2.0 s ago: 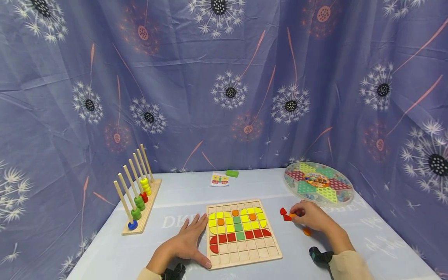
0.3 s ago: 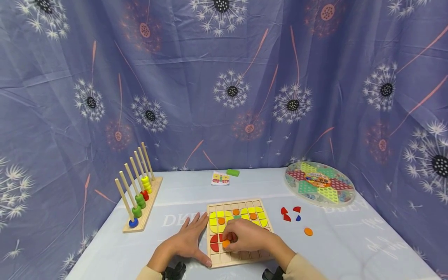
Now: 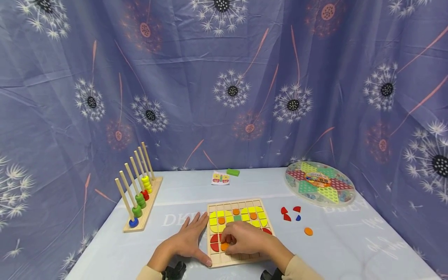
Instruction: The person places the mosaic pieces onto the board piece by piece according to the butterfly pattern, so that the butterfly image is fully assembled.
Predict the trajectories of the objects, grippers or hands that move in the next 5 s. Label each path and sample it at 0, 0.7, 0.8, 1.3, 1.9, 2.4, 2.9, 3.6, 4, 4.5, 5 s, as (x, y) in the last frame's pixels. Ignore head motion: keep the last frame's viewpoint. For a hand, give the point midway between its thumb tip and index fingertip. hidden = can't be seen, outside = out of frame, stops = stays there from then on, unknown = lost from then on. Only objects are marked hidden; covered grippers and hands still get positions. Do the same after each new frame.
wooden mosaic grid board: (241, 231) (241, 231) (241, 231) (241, 231) (246, 222) stops
orange round mosaic piece: (225, 247) (228, 235) stops
red quarter-circle mosaic piece: (284, 211) (284, 211) hidden hidden hidden (288, 213) (288, 212) (288, 213) (286, 212) (259, 220) (239, 233)
right hand: (222, 252) (245, 226) (254, 217) (282, 212) (284, 212) (287, 211) (292, 218) (289, 216) (285, 216) (257, 223) (237, 238)

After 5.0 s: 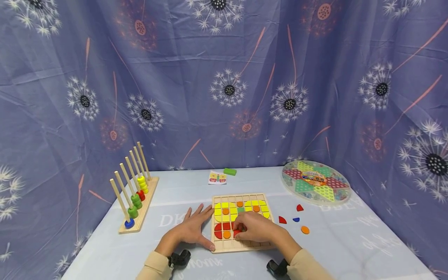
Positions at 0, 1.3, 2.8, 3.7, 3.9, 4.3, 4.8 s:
blue semicircle mosaic piece: (296, 219) hidden (252, 228) (244, 230) stops
right hand: (235, 238) (293, 218) (253, 233) (248, 232) (263, 222) (283, 222) (282, 225)

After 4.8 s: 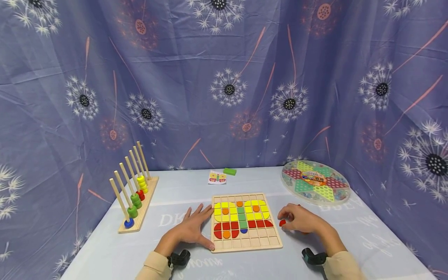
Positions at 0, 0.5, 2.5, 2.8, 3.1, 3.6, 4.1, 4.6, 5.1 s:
red quarter-circle mosaic piece: (282, 222) (283, 220) (254, 232) stops
orange round mosaic piece: hidden hidden hidden (308, 226) (312, 229) (303, 221) (282, 218) (264, 228) (263, 232)
right hand: (282, 225) (281, 225) (275, 226) (303, 235) (311, 234) (303, 226) (281, 222) (262, 232) (262, 234)

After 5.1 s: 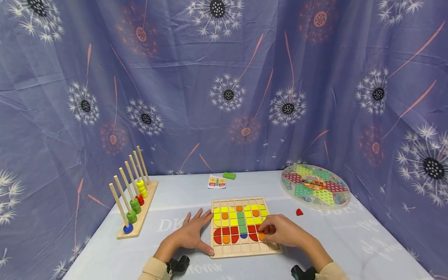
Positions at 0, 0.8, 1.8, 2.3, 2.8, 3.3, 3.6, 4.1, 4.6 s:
red quarter-circle mosaic piece: (299, 212) (301, 217) (298, 223) (296, 226) (284, 228) (272, 234) stops
right hand: (262, 238) (304, 220) (300, 228) (296, 231) (284, 233) (271, 239) (269, 239) (271, 230) unknown

